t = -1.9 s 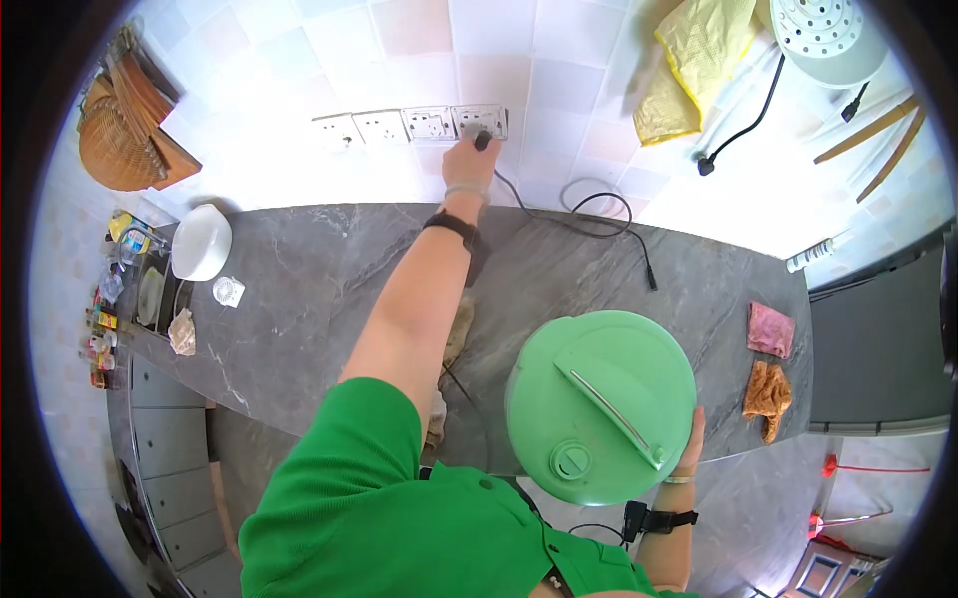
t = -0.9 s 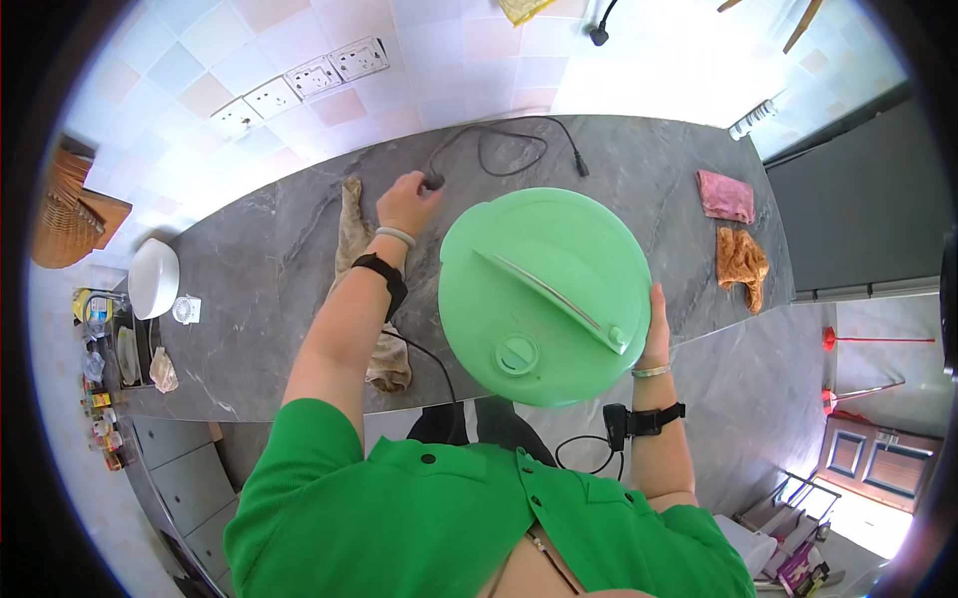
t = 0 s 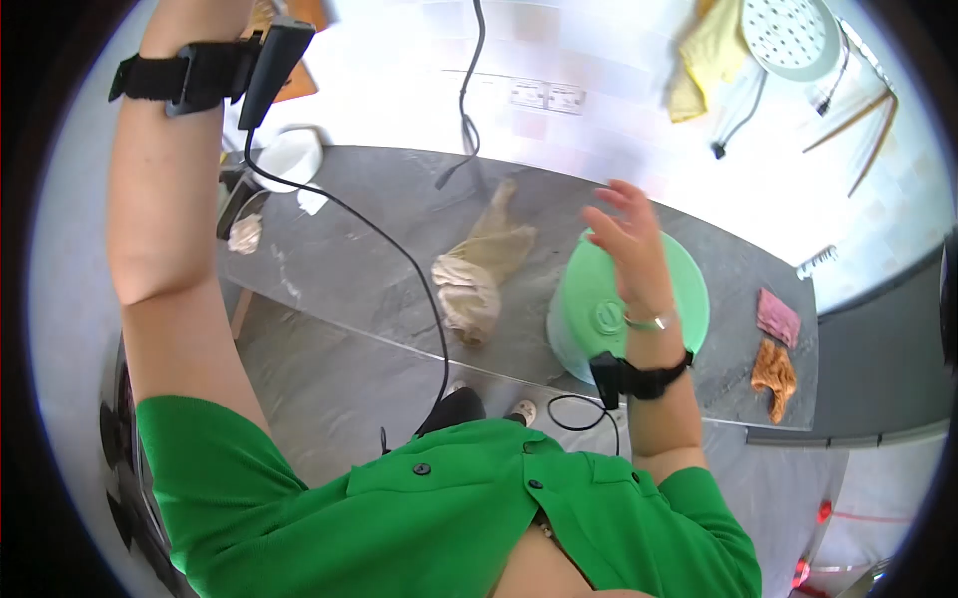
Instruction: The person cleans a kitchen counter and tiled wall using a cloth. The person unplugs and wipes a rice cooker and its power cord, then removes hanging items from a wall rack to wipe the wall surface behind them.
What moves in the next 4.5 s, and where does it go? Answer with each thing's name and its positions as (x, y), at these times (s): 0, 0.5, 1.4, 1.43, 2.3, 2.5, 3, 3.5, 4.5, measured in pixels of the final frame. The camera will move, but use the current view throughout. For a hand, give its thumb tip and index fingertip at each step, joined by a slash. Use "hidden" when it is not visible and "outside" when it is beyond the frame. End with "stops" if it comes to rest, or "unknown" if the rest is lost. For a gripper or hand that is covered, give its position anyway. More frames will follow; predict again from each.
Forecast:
black power cord: hidden hidden (292, 250) (301, 242) (331, 147) (343, 153) (326, 148) (326, 216) (302, 202)
beige cleaning cloth: (479, 269) (479, 269) (479, 269) (479, 269) (371, 244) (381, 268) (347, 227) (389, 222) (491, 296)

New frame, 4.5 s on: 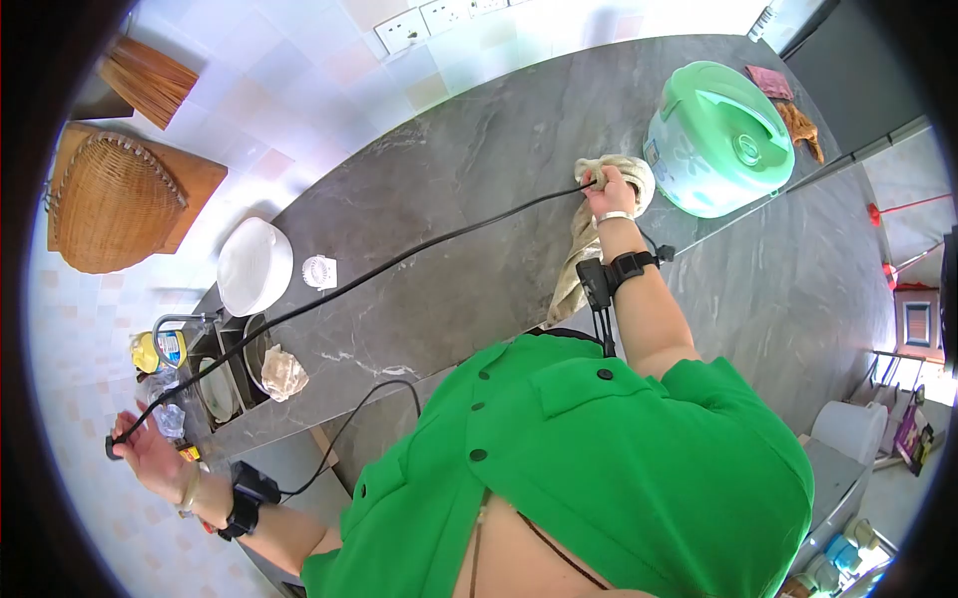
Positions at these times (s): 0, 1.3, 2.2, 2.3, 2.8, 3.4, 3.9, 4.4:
black power cord: (404, 256) (406, 225) (422, 300) (431, 298) (432, 312) (481, 318) (460, 277) (472, 220)
beige cleaning cloth: (606, 202) (461, 189) (521, 163) (531, 163) (589, 208) (531, 212) (496, 250) (497, 263)
left hand: (114, 455)/(119, 436) (414, 240)/(417, 238) (340, 269)/(351, 254) (363, 273)/(372, 251) (362, 319)/(355, 299) (492, 330)/(476, 317) (460, 310)/(435, 288) (437, 262)/(423, 244)
right hand: (606, 166)/(610, 162) (437, 225)/(431, 193) (544, 195)/(514, 151) (544, 199)/(518, 155) (603, 188)/(586, 164) (576, 177)/(551, 159) (498, 262)/(476, 222) (497, 251)/(473, 223)

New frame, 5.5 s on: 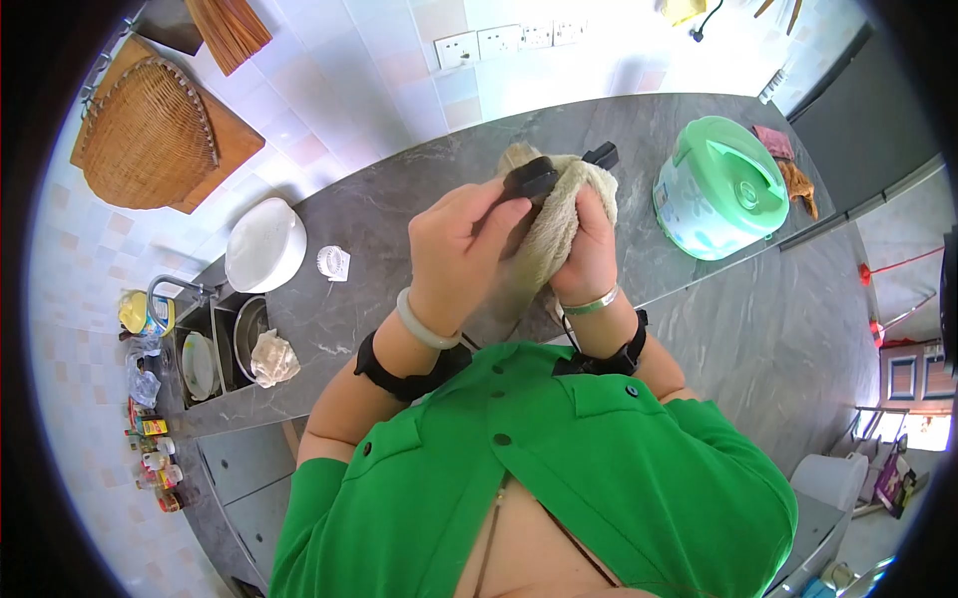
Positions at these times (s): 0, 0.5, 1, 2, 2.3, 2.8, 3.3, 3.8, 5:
black power cord: (534, 182) (557, 162) (518, 202) (452, 215) (428, 195) (414, 155) (335, 107) (358, 209) (373, 203)
beige cleaning cloth: (554, 217) (564, 208) (549, 240) (509, 277) (532, 272) (559, 276) (572, 281) (517, 273) (479, 121)
left hand: (519, 213)/(515, 184) (566, 229)/(537, 162) (533, 261)/(542, 191) (442, 140)/(441, 118) (350, 42)/(347, 50) outside (301, 35)/(295, 42) (316, 206)/(299, 203) (385, 250)/(371, 251)
right hand: (561, 189)/(547, 168) (530, 202)/(523, 171) (530, 239)/(517, 199) (505, 292)/(487, 265) (525, 293)/(512, 274) (563, 292)/(555, 268) (578, 302)/(579, 278) (487, 294)/(488, 273) (480, 123)/(477, 113)

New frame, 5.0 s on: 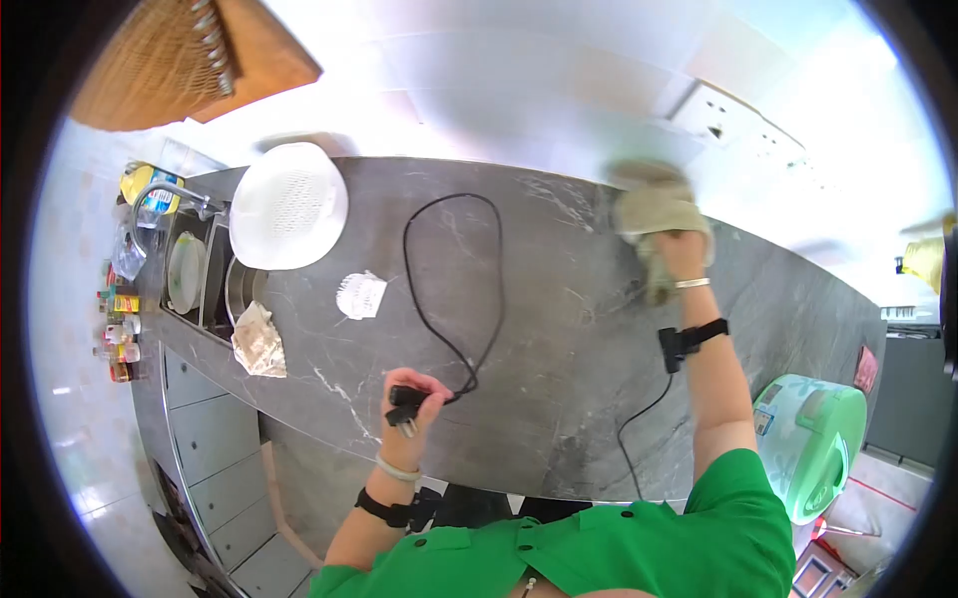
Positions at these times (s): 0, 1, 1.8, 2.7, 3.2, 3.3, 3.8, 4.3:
black power cord: (454, 299) (423, 317) (462, 295) (483, 272) stops
beige cleaning cloth: (659, 217) (426, 127) (603, 159) (713, 218) (826, 242) (860, 221) (843, 276) (923, 274)
left hand: (442, 397)/(422, 383) (360, 394)/(357, 391) (372, 379)/(384, 373) (510, 390)/(532, 394) (606, 404)/(624, 411) (622, 405)/(638, 411) (632, 420)/(646, 426) (668, 462)/(682, 467)
right hand: (659, 222)/(662, 203) (438, 157)/(438, 146) (605, 158)/(585, 150) (716, 214)/(716, 199) (840, 232)/(840, 228) (863, 213)/(865, 212) (861, 247)/(852, 247) (946, 254)/(928, 243)

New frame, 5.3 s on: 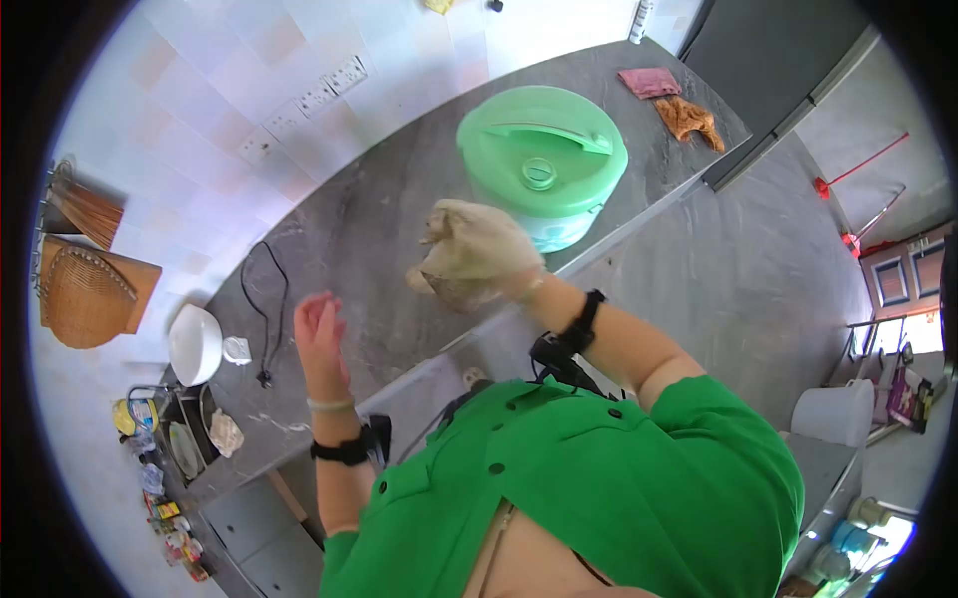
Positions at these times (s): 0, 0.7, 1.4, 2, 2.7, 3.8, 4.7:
green rice cooker: (542, 164) (542, 164) (490, 193) (275, 387) hidden (276, 390) (270, 371)
beige cleaning cloth: (473, 251) (625, 123) (575, 115) (333, 321) (445, 278) (446, 207) (514, 94)
left hand: (332, 304)/(323, 293) (471, 168)/(463, 179) (401, 253)/(417, 230) (234, 442)/(244, 418) unknown
right hand: (441, 257)/(444, 231) (630, 98)/(611, 100) (545, 118)/(536, 114) (308, 325)/(314, 320) (437, 275)/(433, 263) (422, 225)/(420, 206) (492, 105)/(500, 95)

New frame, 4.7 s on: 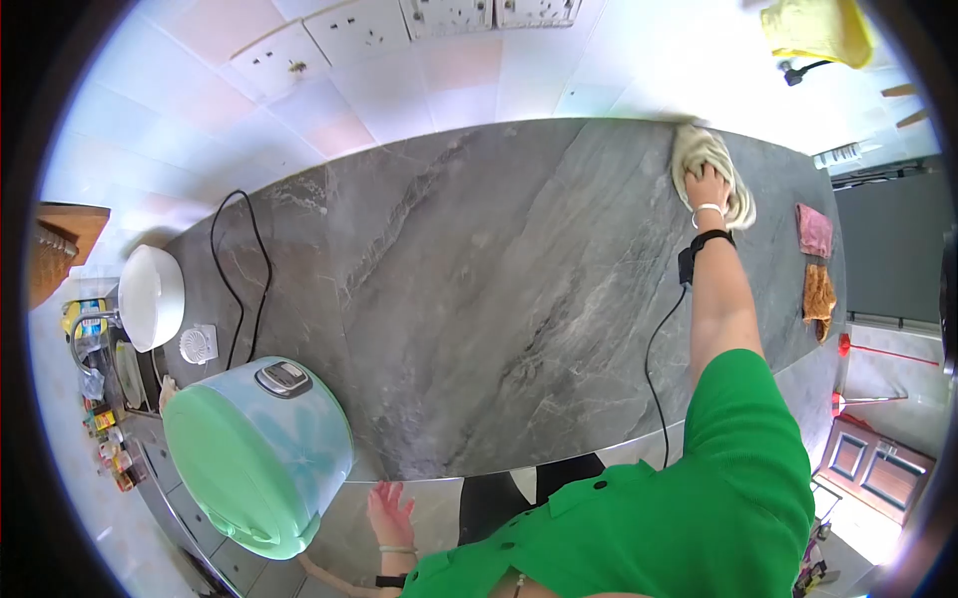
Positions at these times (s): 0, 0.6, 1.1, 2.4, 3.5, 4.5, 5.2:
beige cleaning cloth: (711, 173) (588, 98) (724, 94) hidden (948, 300) stops
left hand: (371, 492)/(380, 483) (404, 478)/(404, 474) (553, 305)/(530, 270) (575, 306)/(511, 249) unknown
right hand: (681, 170)/(695, 161) (571, 114)/(556, 103) (575, 87)/(567, 78) (802, 11)/(828, 26) (840, 123)/(822, 109) unknown

